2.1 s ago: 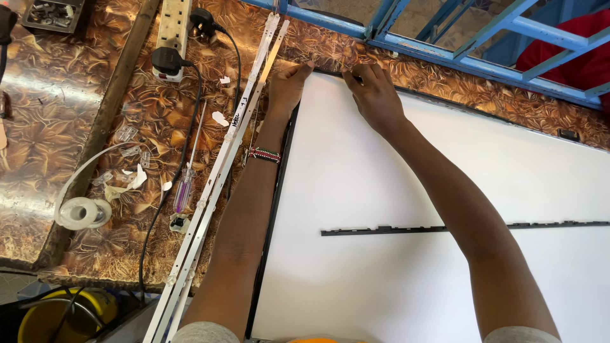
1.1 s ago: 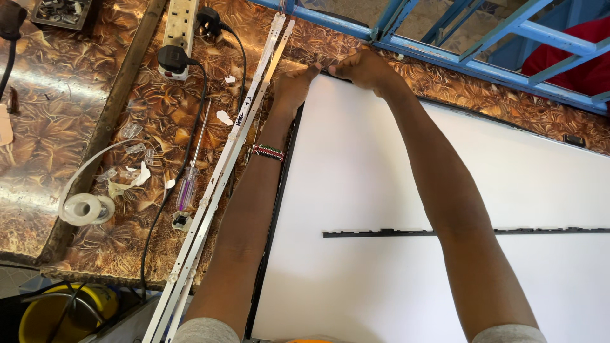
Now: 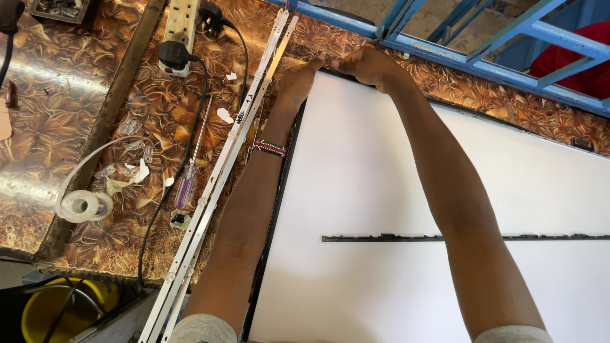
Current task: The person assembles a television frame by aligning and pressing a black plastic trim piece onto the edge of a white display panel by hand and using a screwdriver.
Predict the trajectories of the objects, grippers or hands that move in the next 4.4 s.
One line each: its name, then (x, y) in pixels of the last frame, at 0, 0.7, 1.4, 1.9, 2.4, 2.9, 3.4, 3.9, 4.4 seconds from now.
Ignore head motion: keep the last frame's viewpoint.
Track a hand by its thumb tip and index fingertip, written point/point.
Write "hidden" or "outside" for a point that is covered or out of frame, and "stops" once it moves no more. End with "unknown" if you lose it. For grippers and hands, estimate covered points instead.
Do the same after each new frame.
long black plastic trim strip: (467, 111) (484, 115) (488, 115) (490, 106) (489, 117) (487, 116) (486, 116) stops
left hand: (324, 54)/(322, 62) (334, 61)/(313, 77) (338, 63)/(324, 72) (336, 63)/(316, 75) (337, 64)/(321, 74) (336, 64)/(312, 68) (337, 66)/(323, 73) (334, 64)/(307, 67) (334, 65)/(307, 68)
right hand: (330, 62)/(338, 76) (384, 89)/(380, 80) (389, 84)/(386, 86) (418, 88)/(412, 79) (413, 98)/(408, 89) (391, 91)/(388, 89) (389, 91)/(389, 93) (413, 97)/(395, 87) (396, 95)/(393, 93)

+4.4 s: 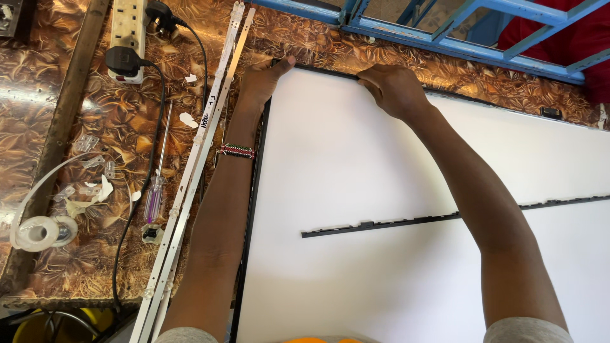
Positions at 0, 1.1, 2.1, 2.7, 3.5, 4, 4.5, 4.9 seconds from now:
long black plastic trim strip: (448, 94) (448, 96) (449, 94) (473, 99) stops
left hand: (295, 57)/(270, 62) (294, 56)/(266, 78) (292, 54)/(266, 76) (285, 63)/(279, 77) stops
right hand: (363, 82)/(359, 80) (347, 74)/(353, 78) (373, 77)/(394, 93) (401, 83)/(402, 88) (437, 98)/(441, 90) (413, 92)/(408, 85) (415, 90)/(410, 85) (418, 93)/(409, 88)

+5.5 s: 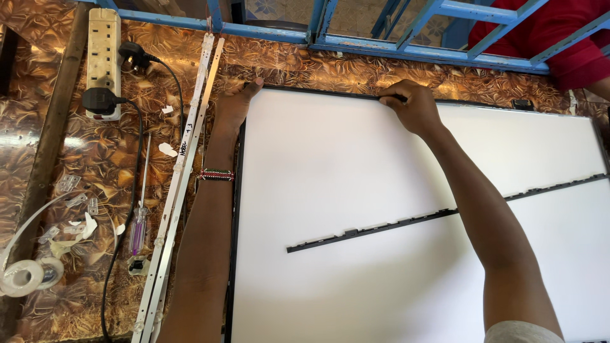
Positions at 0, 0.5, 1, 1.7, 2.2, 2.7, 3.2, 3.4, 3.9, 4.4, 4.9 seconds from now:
long black plastic trim strip: (438, 101) (437, 101) (437, 99) (437, 100) (435, 102) (436, 102) (434, 102) (435, 103) (434, 104) (438, 102) (423, 104)
left hand: (255, 86)/(251, 96) (255, 85)/(251, 96) (256, 85)/(252, 97) (254, 86)/(252, 96) (254, 87)/(252, 95) (253, 87)/(250, 95) (255, 86)/(251, 97) (255, 86)/(252, 97) (255, 84)/(253, 94) (256, 84)/(252, 98) (257, 75)/(233, 96)
right hand: (384, 99)/(380, 92) (382, 100)/(380, 96) (391, 100)/(382, 94) (381, 96)/(382, 94) (378, 97)/(377, 94) (384, 97)/(379, 91) (381, 95)/(377, 96) (382, 96)/(377, 96) (390, 98)/(387, 95) (423, 97)/(422, 98) (422, 101)/(422, 107)

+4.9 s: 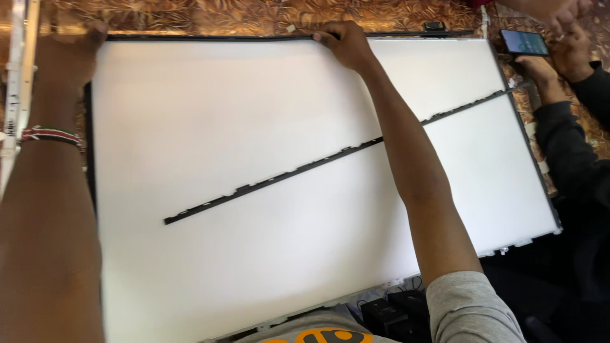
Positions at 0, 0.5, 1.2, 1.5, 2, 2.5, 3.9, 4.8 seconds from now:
long black plastic trim strip: (316, 37) (307, 43) (303, 39) (305, 40) (310, 32) stops
left hand: (106, 24)/(74, 55) (263, 45)/(249, 30) (287, 42)/(282, 39) (296, 42)/(304, 33) (303, 35)/(306, 27) (302, 33)/(304, 39) (313, 39)/(309, 29) (294, 32)/(301, 34)
right hand: (314, 33)/(318, 42) (310, 45)/(311, 43) (314, 39)/(313, 38) (316, 38)/(310, 38) (322, 31)/(321, 31) (318, 35)/(316, 35) (334, 35)/(332, 32) (346, 31)/(334, 28)

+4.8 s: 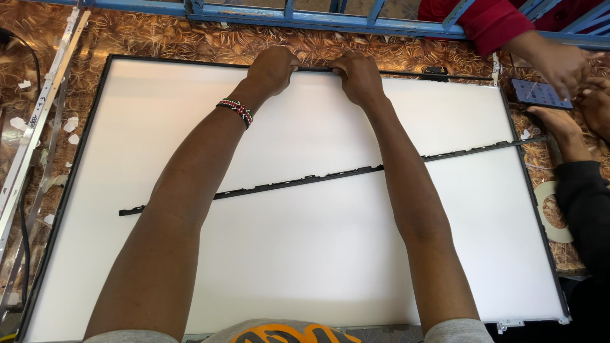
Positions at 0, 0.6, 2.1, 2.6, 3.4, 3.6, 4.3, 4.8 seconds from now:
left hand: (292, 66)/(299, 68) (296, 69)/(299, 69) (302, 68)/(301, 70) (310, 69)/(312, 67) stops
right hand: (340, 68)/(329, 65) (331, 73)/(328, 69) (329, 70)/(325, 74) (341, 71)/(339, 69) (360, 72)/(356, 68) (362, 68)/(357, 66) (357, 74)/(357, 74) (350, 77)/(351, 73)

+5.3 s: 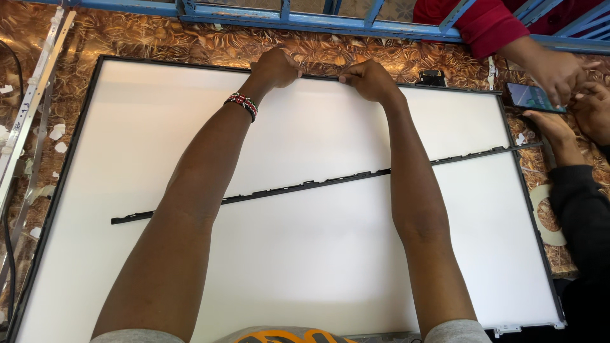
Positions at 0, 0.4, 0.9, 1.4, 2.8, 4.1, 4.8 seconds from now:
left hand: (303, 72)/(301, 72) (290, 71)/(302, 71) (295, 76)/(278, 59) (295, 68)/(308, 70) (334, 76)/(319, 72) (337, 80)/(334, 83) (337, 80)/(335, 82)
right hand: (341, 77)/(338, 78) (339, 76)/(340, 76) (346, 75)/(361, 87) (356, 68)/(351, 69) (351, 74)/(348, 81) (374, 86)/(376, 81) (384, 83)/(379, 84)

